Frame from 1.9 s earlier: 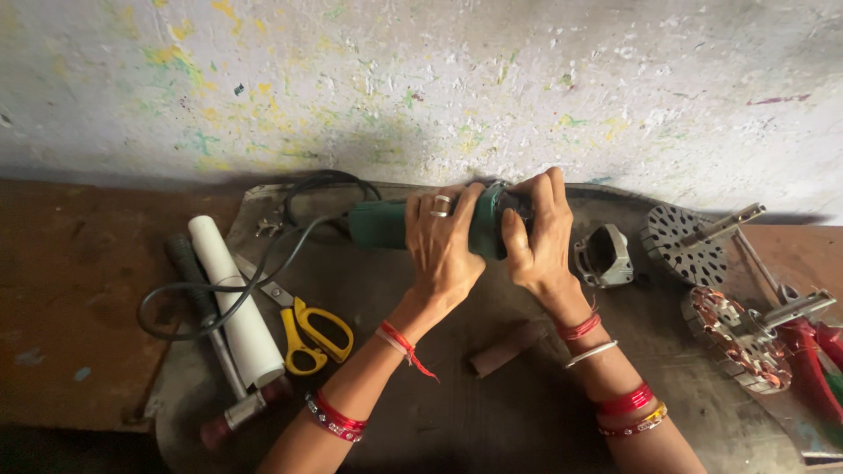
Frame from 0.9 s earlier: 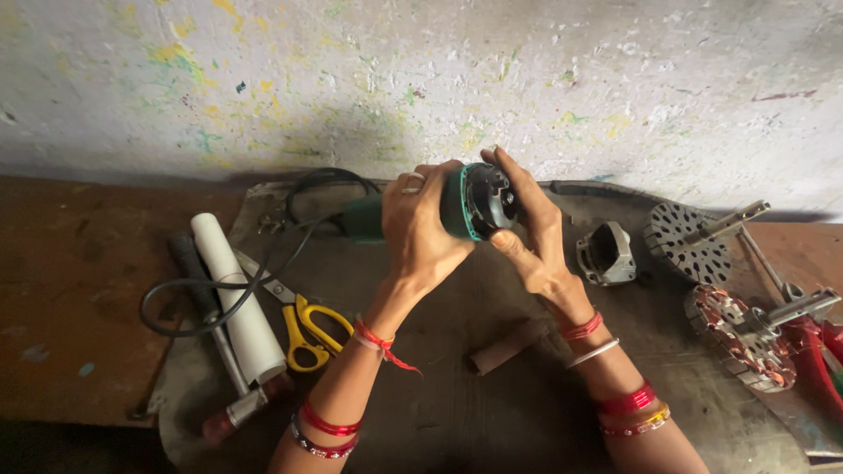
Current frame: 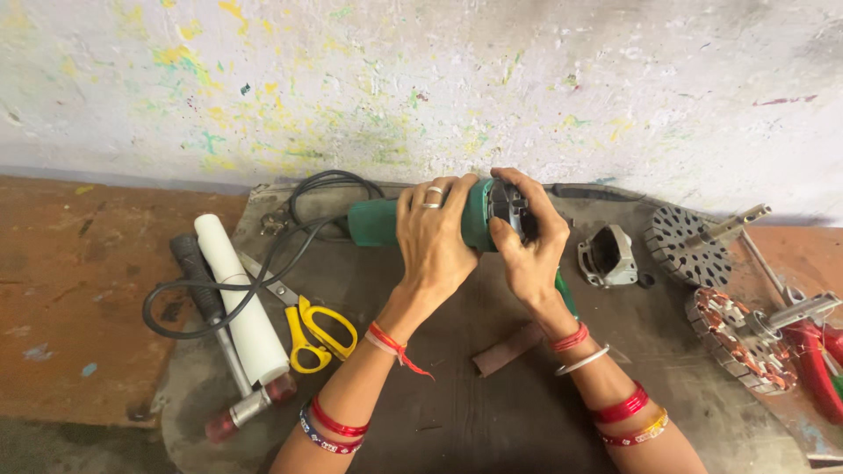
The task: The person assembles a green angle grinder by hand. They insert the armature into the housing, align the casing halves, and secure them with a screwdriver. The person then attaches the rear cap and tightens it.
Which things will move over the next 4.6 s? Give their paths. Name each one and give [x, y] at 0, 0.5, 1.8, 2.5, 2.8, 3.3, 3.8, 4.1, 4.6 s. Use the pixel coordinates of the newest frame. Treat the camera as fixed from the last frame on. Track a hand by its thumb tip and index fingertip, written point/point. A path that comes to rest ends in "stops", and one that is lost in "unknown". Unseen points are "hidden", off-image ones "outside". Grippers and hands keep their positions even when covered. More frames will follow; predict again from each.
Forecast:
green angle grinder: [432, 219] [434, 220] [438, 214] [425, 225] [421, 229] [421, 229] [423, 232] [422, 232] [426, 227]
left hand: [473, 228]/[473, 175] [467, 231]/[478, 180] [483, 237]/[469, 172] [463, 229]/[462, 175] [465, 232]/[464, 182] [460, 237]/[464, 185] [468, 239]/[467, 190] [468, 241]/[469, 195] [468, 225]/[461, 183]
right hand: [495, 225]/[502, 176] [505, 211]/[504, 182] [510, 237]/[510, 167] [507, 220]/[513, 184] [509, 229]/[499, 174] [504, 229]/[504, 180] [521, 195]/[491, 178] [517, 205]/[494, 185] [557, 179]/[522, 186]

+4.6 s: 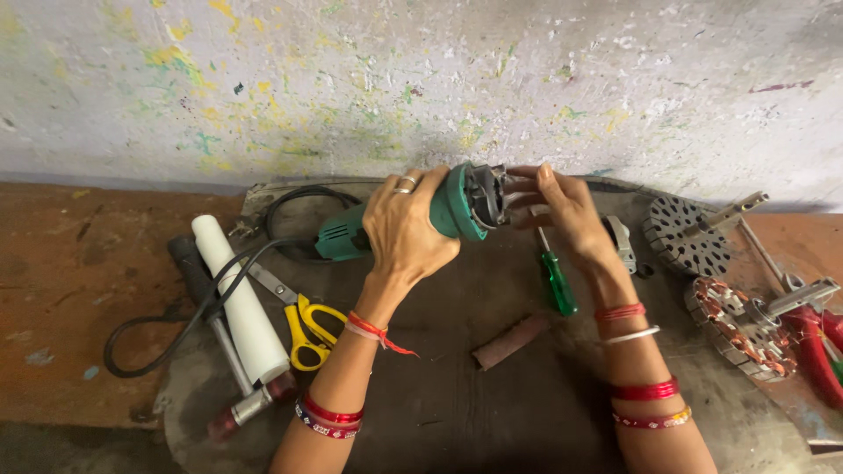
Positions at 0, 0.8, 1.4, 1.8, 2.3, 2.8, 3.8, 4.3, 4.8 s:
green angle grinder: [412, 217] [406, 219] [383, 228] [382, 229] [382, 230] [381, 228] [379, 228] stops
green-handled screwdriver: [552, 269] [571, 190] [568, 202] [581, 201] [548, 209] [588, 204] [532, 208] [538, 205] [533, 228]
left hand: [455, 214]/[446, 171] [443, 223]/[443, 172] [422, 233]/[430, 197] [421, 235]/[429, 202] [424, 236]/[431, 201] [422, 234]/[428, 200] [421, 235]/[428, 201] [420, 235]/[428, 201] [405, 236]/[413, 199]
right hand: [542, 165]/[509, 173] [583, 163]/[577, 150] [556, 193]/[571, 185] [569, 191]/[583, 186] [533, 190]/[544, 179] [571, 190]/[586, 185] [530, 193]/[535, 188] [525, 193]/[532, 185] [503, 216]/[520, 200]

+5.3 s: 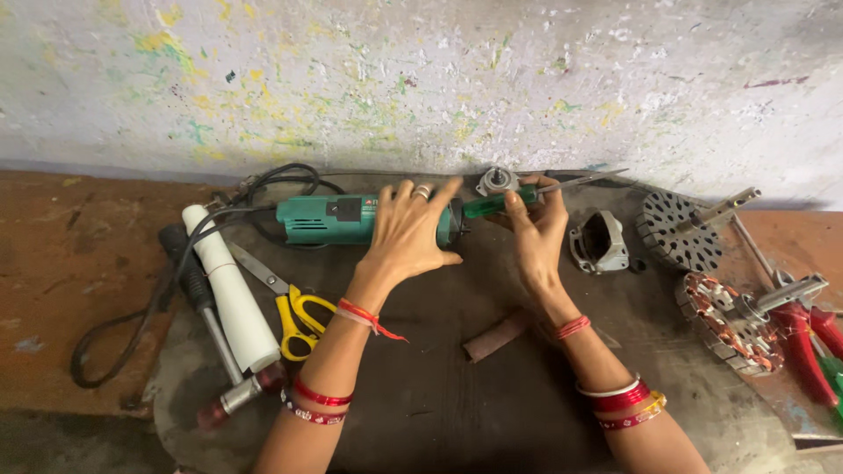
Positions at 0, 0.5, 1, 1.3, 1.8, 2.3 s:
green-handled screwdriver: [524, 196] [513, 189] [506, 195] [536, 192] [536, 201] [533, 199]
right hand: [509, 193]/[521, 182] [498, 190]/[511, 178] [490, 198]/[505, 182] [519, 195]/[537, 182] [526, 196]/[532, 191] [524, 188]/[528, 186]

